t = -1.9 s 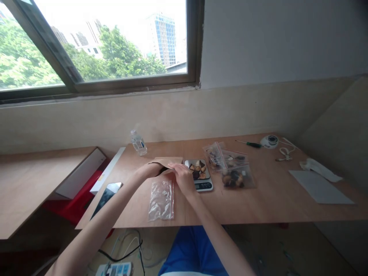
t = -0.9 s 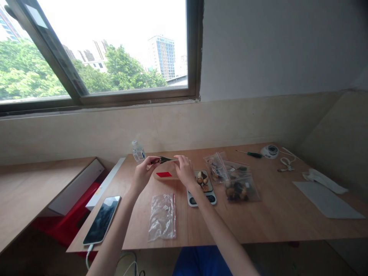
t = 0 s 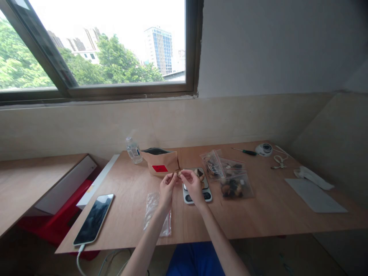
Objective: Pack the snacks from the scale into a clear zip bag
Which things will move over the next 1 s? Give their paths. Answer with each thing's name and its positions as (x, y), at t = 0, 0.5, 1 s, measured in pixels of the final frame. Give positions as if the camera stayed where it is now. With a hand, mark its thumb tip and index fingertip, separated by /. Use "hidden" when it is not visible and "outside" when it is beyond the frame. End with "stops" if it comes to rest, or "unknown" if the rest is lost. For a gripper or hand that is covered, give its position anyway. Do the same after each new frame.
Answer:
brown dried snack slice: (177, 173) (183, 172) (185, 170)
left hand: (177, 175)/(177, 176) (184, 175)/(183, 173) (185, 170)/(187, 171)
right hand: (181, 176)/(182, 172) (206, 184)/(206, 178) (217, 189)/(217, 183)

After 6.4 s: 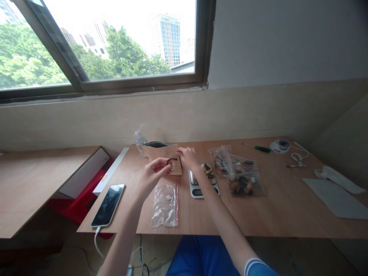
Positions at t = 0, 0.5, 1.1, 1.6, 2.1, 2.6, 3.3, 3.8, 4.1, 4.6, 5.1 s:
clear zip bag: (165, 205) (165, 205) (165, 205) (165, 203) (165, 202) (189, 192) (183, 178) (186, 181) (188, 181) (183, 185) (184, 187)
brown dried snack slice: (172, 162) (185, 181) hidden hidden hidden hidden hidden hidden hidden hidden hidden
small bunch of dried snack slices: hidden hidden hidden hidden hidden (205, 179) (208, 178) (206, 174) (195, 177) hidden hidden
left hand: (172, 168)/(173, 164) (186, 182)/(184, 182) (193, 179)/(189, 179) (175, 199)/(173, 197) (175, 202)/(174, 205) (182, 199)/(181, 198) (176, 179)/(176, 181) (182, 182)/(183, 184) (182, 183)/(183, 185) (175, 184)/(176, 187) (177, 185)/(177, 186)
right hand: (178, 152)/(177, 155) (197, 156)/(195, 151) (235, 181)/(232, 174) (230, 195)/(225, 188) (228, 195)/(223, 189) (194, 201)/(192, 200) (209, 180)/(207, 174) (210, 173)/(209, 169) (189, 178)/(189, 172) (193, 178)/(194, 172) (201, 179)/(201, 175)

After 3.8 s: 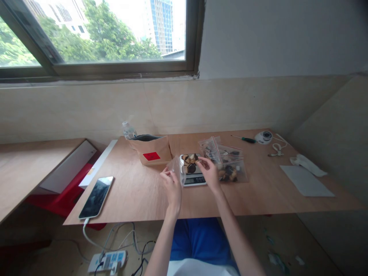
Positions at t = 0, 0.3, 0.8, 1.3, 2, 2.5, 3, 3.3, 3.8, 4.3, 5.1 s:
clear zip bag: (175, 170) (177, 170) (172, 174) (173, 176) (172, 176) (172, 177) (172, 177) (173, 178) (176, 172) stops
small bunch of dried snack slices: (194, 164) (183, 166) hidden hidden hidden hidden hidden hidden hidden hidden hidden
small bunch of dried snack slices: hidden hidden hidden hidden hidden hidden (194, 158) (194, 158) (184, 153) hidden hidden
right hand: (198, 163)/(197, 159) (178, 168)/(178, 162) (183, 168)/(184, 163) (190, 169)/(190, 165) (185, 166)/(184, 160) (179, 160)/(177, 154) (194, 161)/(193, 155) (198, 160)/(194, 158) (185, 154)/(185, 149) (190, 159)/(188, 154) (197, 155)/(195, 155)

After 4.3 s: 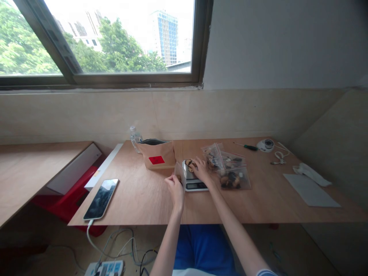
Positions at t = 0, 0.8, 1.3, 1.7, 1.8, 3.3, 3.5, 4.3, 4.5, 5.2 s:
small bunch of dried snack slices: (191, 167) (191, 168) (191, 167) (192, 167) (193, 166) (182, 175) hidden hidden hidden hidden
right hand: (193, 165)/(191, 160) (200, 161)/(199, 160) (183, 169)/(179, 166) (191, 169)/(193, 164) (194, 169)/(193, 166) (185, 173)/(183, 172) (190, 167)/(186, 165) (193, 163)/(191, 162) (194, 161)/(192, 159) (182, 168)/(178, 167)

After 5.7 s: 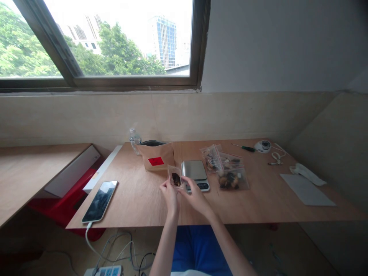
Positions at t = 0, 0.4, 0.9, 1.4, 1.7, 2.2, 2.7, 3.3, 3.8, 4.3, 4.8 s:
clear zip bag: (177, 180) (186, 186) (195, 191) (198, 191) (198, 191) (198, 191) (198, 192) (197, 192) (198, 193) (195, 195) (194, 195)
right hand: (181, 191)/(180, 177) (198, 180)/(191, 179) (209, 183)/(206, 181) (215, 182)/(211, 181) (215, 182)/(213, 182) (215, 182)/(212, 181) (216, 183)/(214, 182) (211, 183)/(210, 181) (212, 183)/(210, 181) (189, 185)/(189, 183) (187, 183)/(187, 185)

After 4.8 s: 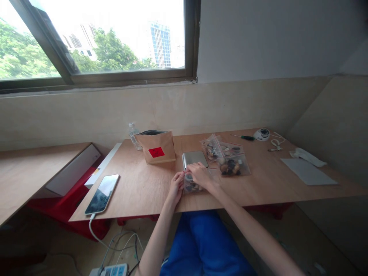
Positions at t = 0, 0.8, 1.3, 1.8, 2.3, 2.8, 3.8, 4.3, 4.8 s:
clear zip bag: (196, 182) (198, 184) (198, 184) (199, 182) (218, 180) (231, 174) (229, 171) stops
left hand: (184, 174)/(185, 176) (186, 175)/(186, 177) (186, 175)/(187, 177) (185, 174)/(186, 177) (187, 176)/(187, 180) (183, 178)/(182, 183) (184, 182)/(180, 189) (170, 172)/(171, 172) unknown
right hand: (188, 171)/(188, 173) (196, 174)/(196, 175) (202, 173)/(199, 176) (212, 173)/(207, 175) (231, 170)/(229, 173) (237, 167)/(236, 160) (233, 166)/(231, 160) stops

